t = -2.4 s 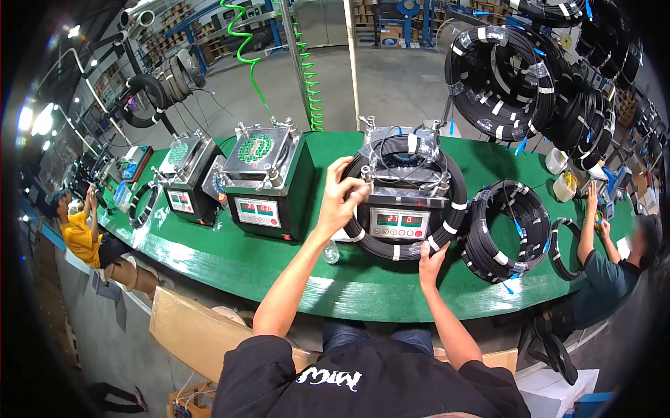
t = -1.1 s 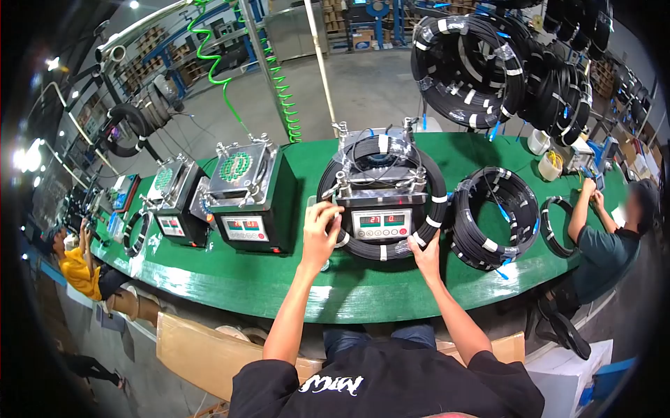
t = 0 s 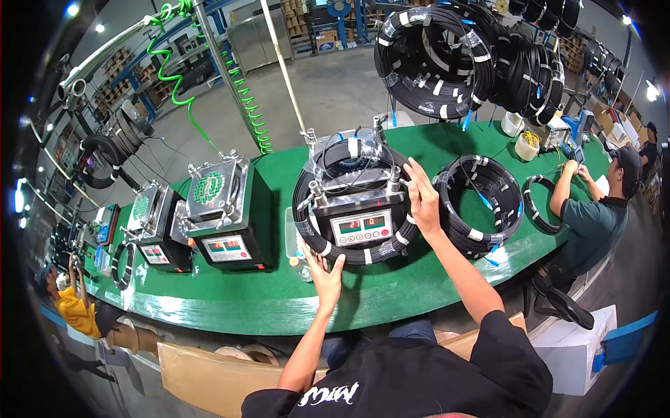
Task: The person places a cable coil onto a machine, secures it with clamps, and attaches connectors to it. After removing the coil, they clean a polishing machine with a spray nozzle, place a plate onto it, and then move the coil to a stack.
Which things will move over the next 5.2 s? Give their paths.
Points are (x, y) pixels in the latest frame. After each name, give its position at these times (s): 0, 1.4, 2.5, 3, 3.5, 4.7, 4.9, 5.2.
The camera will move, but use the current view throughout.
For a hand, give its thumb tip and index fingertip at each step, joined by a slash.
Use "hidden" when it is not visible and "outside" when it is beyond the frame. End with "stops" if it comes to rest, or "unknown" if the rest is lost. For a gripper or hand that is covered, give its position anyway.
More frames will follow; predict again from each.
left hand: (343, 257)/(301, 241) (336, 273)/(306, 245) (325, 272)/(307, 245) (302, 216)/(298, 219) (308, 209)/(299, 206) (302, 127)/(307, 136) (298, 125)/(303, 136) (309, 125)/(304, 131)
right hand: (410, 183)/(407, 166) (407, 186)/(409, 184) (382, 236)/(399, 202) (411, 201)/(427, 183) (405, 187)/(417, 189) (379, 113)/(381, 111) (385, 110)/(385, 112) (385, 118)/(381, 119)

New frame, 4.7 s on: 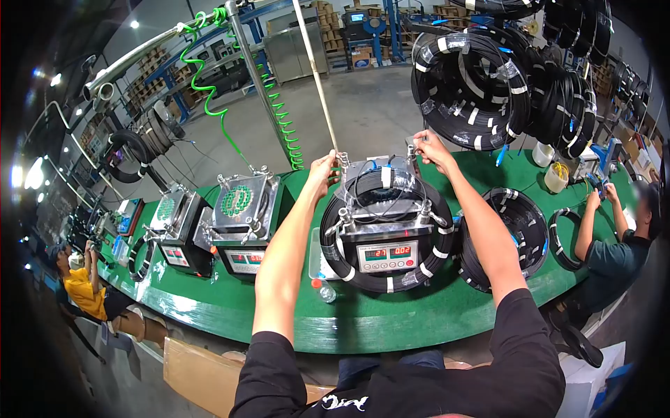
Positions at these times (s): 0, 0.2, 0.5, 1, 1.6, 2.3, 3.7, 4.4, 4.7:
black cable coil with white tape: (386, 232) (386, 232) (386, 232) (386, 232) (385, 232) (387, 232) (408, 238) stops
left hand: (335, 150)/(340, 159) (332, 148)/(336, 158) (342, 150)/(337, 154) (340, 167)/(334, 162) (316, 211)/(335, 232) (368, 277)/(329, 265) (144, 254)/(152, 244) (151, 222)/(156, 209) (144, 219)/(151, 209)
right hand: (414, 141)/(415, 138) (419, 139)/(420, 140) (420, 148)/(416, 148) (422, 168)/(418, 159) (455, 205)/(437, 226) (419, 271)/(446, 255) (212, 186)/(206, 180) (171, 211)/(172, 199) (166, 206)/(165, 192)

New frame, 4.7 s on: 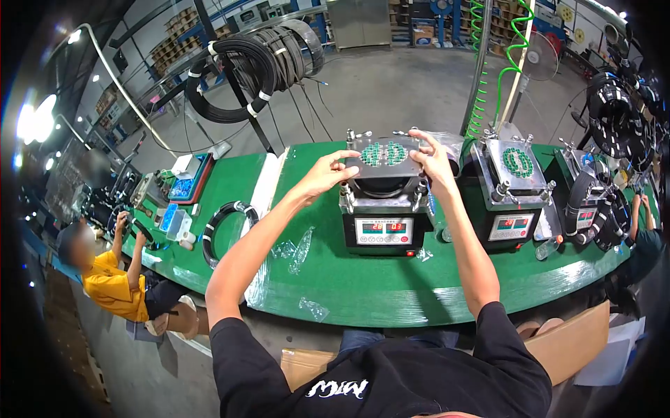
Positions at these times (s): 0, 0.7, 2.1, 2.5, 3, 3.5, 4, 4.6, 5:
square metal plate with green connectors: (384, 156) (347, 125) stops
spray nozzle on green coiled hose: (493, 130) (493, 130) (487, 97) (479, 98) (448, 190) (409, 131) (401, 145) (468, 135) (469, 138)
left hand: (358, 172)/(359, 156) (339, 144)/(324, 156) (341, 162)/(341, 147) (339, 162)/(335, 147) (336, 160)/(329, 145) (334, 159)/(321, 146) (334, 161)/(319, 147) (388, 180)/(381, 164) (390, 185)/(395, 169)
right hand: (411, 155)/(410, 134) (363, 107)/(369, 90) (478, 88)/(488, 89) (467, 91)/(475, 98) (436, 176)/(448, 150) (404, 126)/(420, 101) (395, 140)/(409, 117) (460, 129)/(472, 112) (458, 136)/(468, 118)

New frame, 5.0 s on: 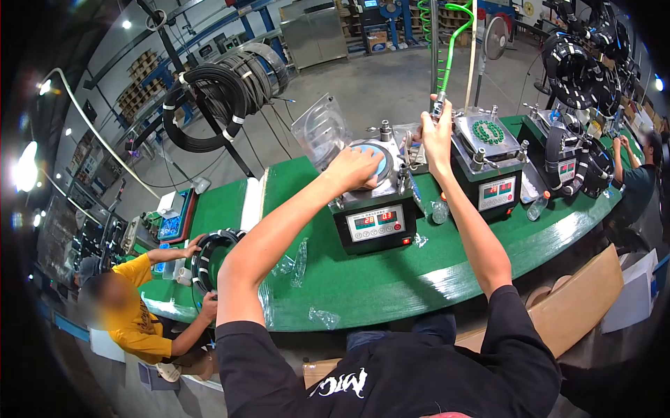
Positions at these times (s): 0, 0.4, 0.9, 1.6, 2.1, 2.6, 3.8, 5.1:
spray nozzle on green coiled hose: (435, 115) (413, 107) (413, 107) (429, 90) (461, 105) (458, 110) stops
clear bottle with orange cap: (440, 209) (440, 209) (440, 209) (440, 209) (440, 209) (440, 209) (384, 150) (377, 138)
left hand: (373, 176)/(374, 160) (341, 144)/(349, 128) (353, 157)/(353, 145) (364, 166)/(362, 163) (337, 161)/(346, 149) (329, 165)/(331, 149) (334, 175)/(316, 152) (334, 175)/(303, 152)
right hand: (425, 115)/(431, 97) (408, 106)/(417, 86) (405, 105)/(416, 90) (423, 74)/(433, 78) (454, 102)/(462, 99) (460, 117)/(456, 97) (397, 147)/(382, 138) (390, 146)/(383, 128)

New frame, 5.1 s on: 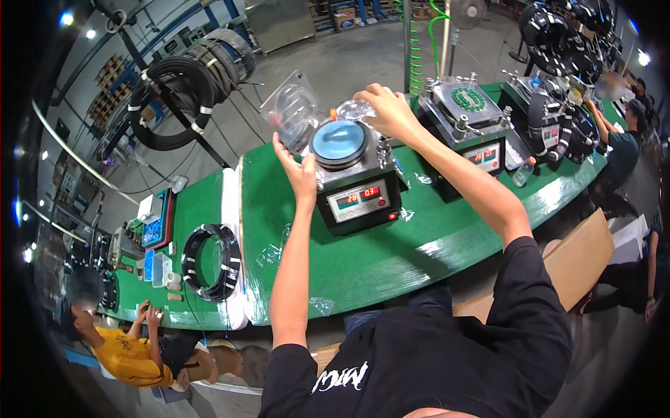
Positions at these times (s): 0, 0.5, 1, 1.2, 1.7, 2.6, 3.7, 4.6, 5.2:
square metal plate with green connectors: (293, 110) (294, 111) (292, 109) (293, 109) (328, 106) (336, 125) (336, 134) stops
clear bottle with orange cap: (353, 111) (428, 172) (422, 186) stops
left hand: (310, 155)/(275, 135) (310, 155)/(278, 134) (296, 144)/(270, 133) (297, 136)/(287, 140) (298, 131)/(300, 119) (315, 148)/(294, 121) (329, 173)/(298, 132) (318, 119)/(311, 105) (315, 151)/(309, 130)
right hand: (367, 119)/(359, 100) (421, 179)/(431, 165) (419, 172)/(430, 148) (405, 123)/(407, 104) (324, 90)/(336, 99) (363, 127)/(363, 103) (365, 162)/(357, 122) (337, 110)/(340, 106) (356, 122)/(343, 105)

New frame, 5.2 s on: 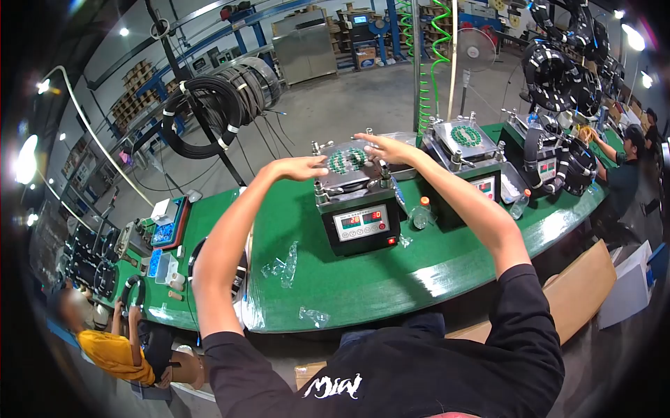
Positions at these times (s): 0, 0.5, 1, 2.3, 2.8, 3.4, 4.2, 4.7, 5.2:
left hand: (326, 173)/(323, 156) (333, 197)/(330, 167) (340, 198)/(346, 164) (528, 154)/(519, 158) (545, 147)/(533, 148) (543, 150)/(537, 150) (508, 106)/(499, 115) (503, 108)/(503, 115) (526, 110)/(513, 113)
right hand: (363, 152)/(353, 137) (370, 183)/(370, 155) (374, 176)/(371, 157) (566, 142)/(565, 140) (568, 141)/(570, 137) (568, 140)/(570, 143) (540, 107)/(536, 109) (528, 107)/(525, 108) (546, 109)/(537, 108)

